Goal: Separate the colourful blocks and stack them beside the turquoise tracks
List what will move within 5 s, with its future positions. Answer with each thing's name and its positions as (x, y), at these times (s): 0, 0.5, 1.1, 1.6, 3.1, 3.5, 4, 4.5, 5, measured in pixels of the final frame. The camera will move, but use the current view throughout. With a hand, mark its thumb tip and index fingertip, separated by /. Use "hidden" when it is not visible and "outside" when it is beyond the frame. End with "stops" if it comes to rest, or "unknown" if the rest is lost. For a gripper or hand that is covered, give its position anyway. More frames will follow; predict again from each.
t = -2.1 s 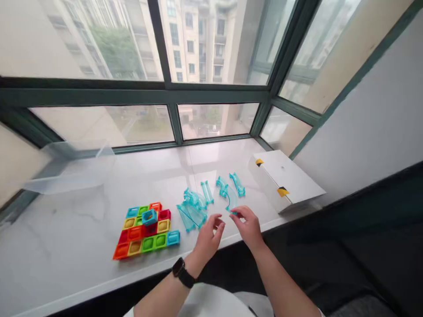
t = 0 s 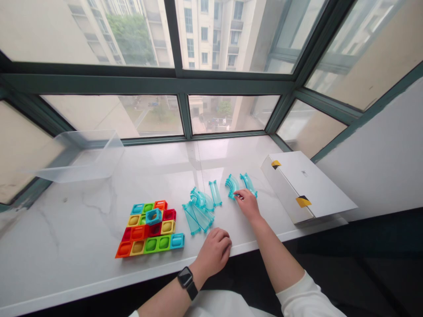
left hand: (229, 246)/(233, 248) (229, 246)/(233, 248) (229, 245)/(233, 247) (229, 246)/(233, 248) (216, 250)/(216, 259) (204, 253)/(203, 264) stops
right hand: (236, 196)/(233, 195) (237, 196)/(233, 195) (237, 197)/(233, 195) (238, 197)/(234, 192) (234, 220)/(230, 219) (208, 213)/(209, 203) (200, 218)/(195, 212) (215, 209)/(214, 205) (199, 216)/(195, 212)

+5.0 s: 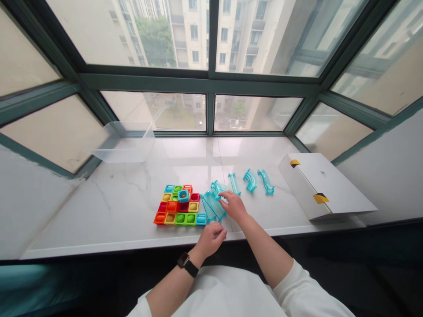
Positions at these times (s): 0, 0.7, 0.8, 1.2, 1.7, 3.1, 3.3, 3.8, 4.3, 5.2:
curved turquoise track: (217, 188) (220, 195) (221, 194) (226, 190) (223, 204) (230, 214) (225, 205) (236, 203) (252, 199) (257, 179)
left hand: (226, 230)/(224, 240) (226, 230)/(225, 240) (226, 230)/(225, 240) (227, 228)/(226, 238) (219, 211)/(220, 210) (230, 220)/(223, 228) (228, 212)/(220, 223) (235, 212)/(238, 214) (250, 211)/(252, 211) (249, 231)/(253, 229)
right hand: (221, 200)/(217, 197) (223, 204)/(221, 203) (223, 202)/(222, 201) (233, 198)/(232, 198) (233, 213)/(229, 204) (233, 204)/(230, 213) (230, 210)/(225, 206) (244, 203)/(242, 193) (258, 217)/(254, 214) (267, 192)/(263, 186)

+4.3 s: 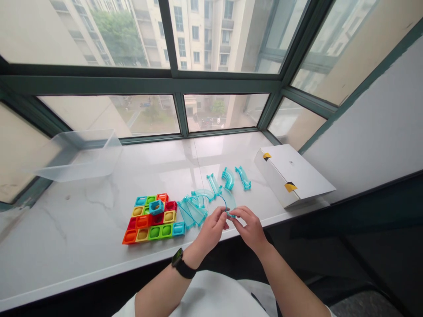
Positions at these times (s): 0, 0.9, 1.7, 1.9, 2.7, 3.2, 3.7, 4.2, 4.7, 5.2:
curved turquoise track: (227, 199) (232, 178) stops
left hand: (226, 213)/(229, 212) (229, 231)/(233, 228) stops
right hand: (234, 217)/(229, 215) (242, 190)/(238, 184) (236, 183)/(231, 178) (236, 183)/(231, 178) (235, 184)/(229, 179) (235, 184)/(230, 180) (234, 184)/(230, 180) (234, 185)/(230, 181) (235, 185)/(230, 182) (235, 187)/(236, 177)

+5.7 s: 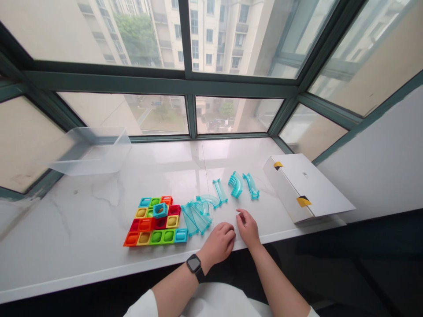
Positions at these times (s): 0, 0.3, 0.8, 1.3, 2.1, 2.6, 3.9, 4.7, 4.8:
curved turquoise track: hidden hidden hidden hidden hidden hidden (184, 217) (174, 207) (173, 213)
left hand: (233, 239)/(237, 241) (232, 243)/(234, 247) (214, 252)/(211, 261) (213, 253)/(211, 260) (214, 252)/(211, 261) (218, 236)/(224, 230) (199, 219)/(203, 210) (172, 217)/(172, 218) (170, 225)/(169, 227)
right hand: (239, 216)/(237, 212) (237, 217)/(234, 213) (216, 207)/(214, 196) (211, 209)/(209, 200) (212, 205)/(212, 198) (226, 208)/(222, 203) (228, 212)/(224, 204) (211, 220)/(207, 217) (211, 220)/(206, 217)

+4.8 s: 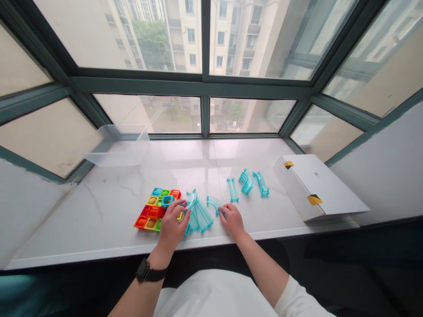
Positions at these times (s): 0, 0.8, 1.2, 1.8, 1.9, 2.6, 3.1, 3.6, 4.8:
curved turquoise track: (214, 203) (218, 200) (213, 195) (216, 199) (216, 199) (225, 210) (229, 220) (223, 204) (232, 200)
curved turquoise track: (192, 199) (189, 211) stops
left hand: (188, 210)/(187, 213) (190, 223)/(190, 218) (216, 215)/(215, 207) (215, 212)/(215, 220) (216, 213)/(215, 220) (221, 221)/(219, 226) (224, 226)/(220, 233) (218, 217)/(215, 226) (225, 235)/(231, 232)
right hand: (222, 212)/(218, 209) (225, 212)/(222, 203) (220, 214)/(218, 200) (220, 214)/(219, 202) (219, 214)/(218, 205) (226, 208)/(228, 220) (230, 201)/(235, 219) (224, 213)/(226, 225) (235, 219)/(232, 216)

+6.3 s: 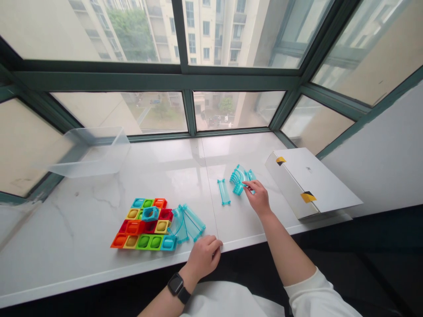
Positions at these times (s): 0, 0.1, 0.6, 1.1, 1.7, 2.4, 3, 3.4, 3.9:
left hand: (216, 248)/(221, 249) (216, 248)/(222, 249) (216, 248)/(221, 249) (216, 248)/(222, 250) (216, 248)/(221, 250) (216, 248)/(222, 250) (217, 248)/(222, 250) (216, 247)/(223, 248) (186, 240)/(190, 233)
right hand: (246, 187)/(242, 184) (245, 187)/(242, 184) (244, 188)/(240, 185) (244, 188)/(240, 185) (244, 188)/(240, 185) (244, 188)/(241, 185) (247, 198)/(248, 189) (229, 227)/(225, 222) (230, 226)/(225, 226)

